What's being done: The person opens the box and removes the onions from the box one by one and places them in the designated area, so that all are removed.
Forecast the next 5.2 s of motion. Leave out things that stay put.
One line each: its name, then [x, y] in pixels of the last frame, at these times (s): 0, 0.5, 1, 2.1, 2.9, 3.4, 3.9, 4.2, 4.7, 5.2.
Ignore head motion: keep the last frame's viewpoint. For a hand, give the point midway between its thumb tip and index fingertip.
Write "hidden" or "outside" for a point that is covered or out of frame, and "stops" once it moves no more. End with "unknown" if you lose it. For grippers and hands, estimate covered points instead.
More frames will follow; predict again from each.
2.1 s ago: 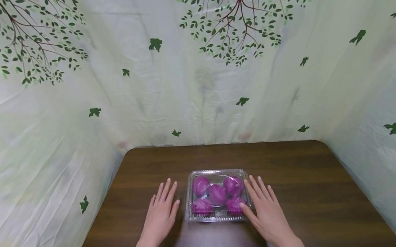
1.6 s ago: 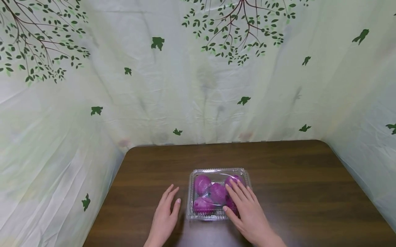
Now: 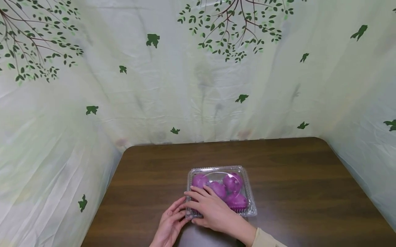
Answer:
left hand: [181, 204] [181, 204] [179, 204] [180, 203] [182, 201] [182, 200] [182, 199] [181, 200] [186, 197] [192, 197]
right hand: [182, 213] [180, 211] [179, 211] [179, 209] [179, 211] [192, 203] [215, 199] [219, 199] stops

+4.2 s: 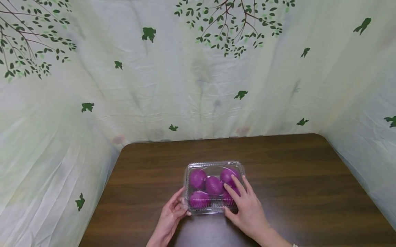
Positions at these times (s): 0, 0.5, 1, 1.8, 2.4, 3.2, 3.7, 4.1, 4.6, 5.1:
clear plastic clamshell box: [216, 188] [216, 189] [216, 190] [216, 189] [216, 188] [215, 186] [215, 183] [215, 180] stops
left hand: [180, 198] [184, 195] [190, 195] stops
right hand: [218, 197] [220, 198] [220, 199] [225, 197] [228, 195] [229, 170] [237, 150] [234, 140] [233, 148] [233, 155]

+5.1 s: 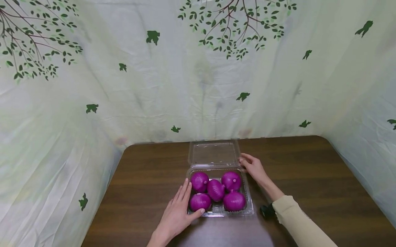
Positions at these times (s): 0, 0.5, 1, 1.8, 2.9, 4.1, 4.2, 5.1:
purple onion: [235, 201] [235, 201] [235, 201] [233, 201] [229, 200] [249, 188] [252, 188] [265, 184]
right hand: [235, 156] [239, 163] [240, 179] [226, 199] [221, 199] [242, 189] [244, 188] [256, 181]

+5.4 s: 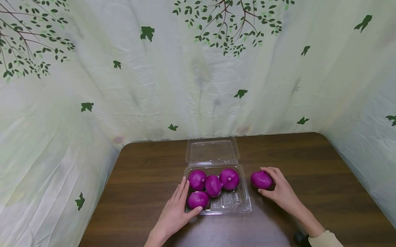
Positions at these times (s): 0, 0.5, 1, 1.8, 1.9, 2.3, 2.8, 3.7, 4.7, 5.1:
right hand: [253, 179] [254, 176] [252, 173] [254, 173] [255, 173] [252, 174] [241, 179] [221, 180] stops

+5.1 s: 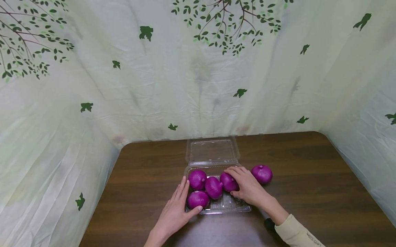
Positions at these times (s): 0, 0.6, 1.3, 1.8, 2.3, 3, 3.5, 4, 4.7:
purple onion: [230, 181] [230, 182] [230, 183] [231, 181] [237, 181] [254, 180] [272, 179] [284, 177] [286, 177]
right hand: [222, 182] [222, 183] [222, 183] [224, 182] [230, 182] [245, 181] [263, 180] [275, 176] [275, 175]

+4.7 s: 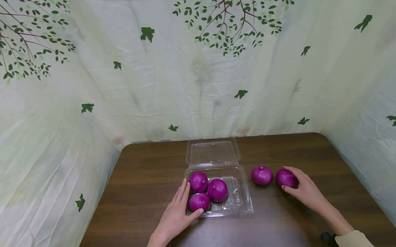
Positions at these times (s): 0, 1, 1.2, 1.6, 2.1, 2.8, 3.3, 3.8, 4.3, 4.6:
right hand: [276, 176] [274, 174] [275, 174] [276, 172] [263, 177] [239, 185] [224, 188] [212, 189] [209, 190] [209, 191]

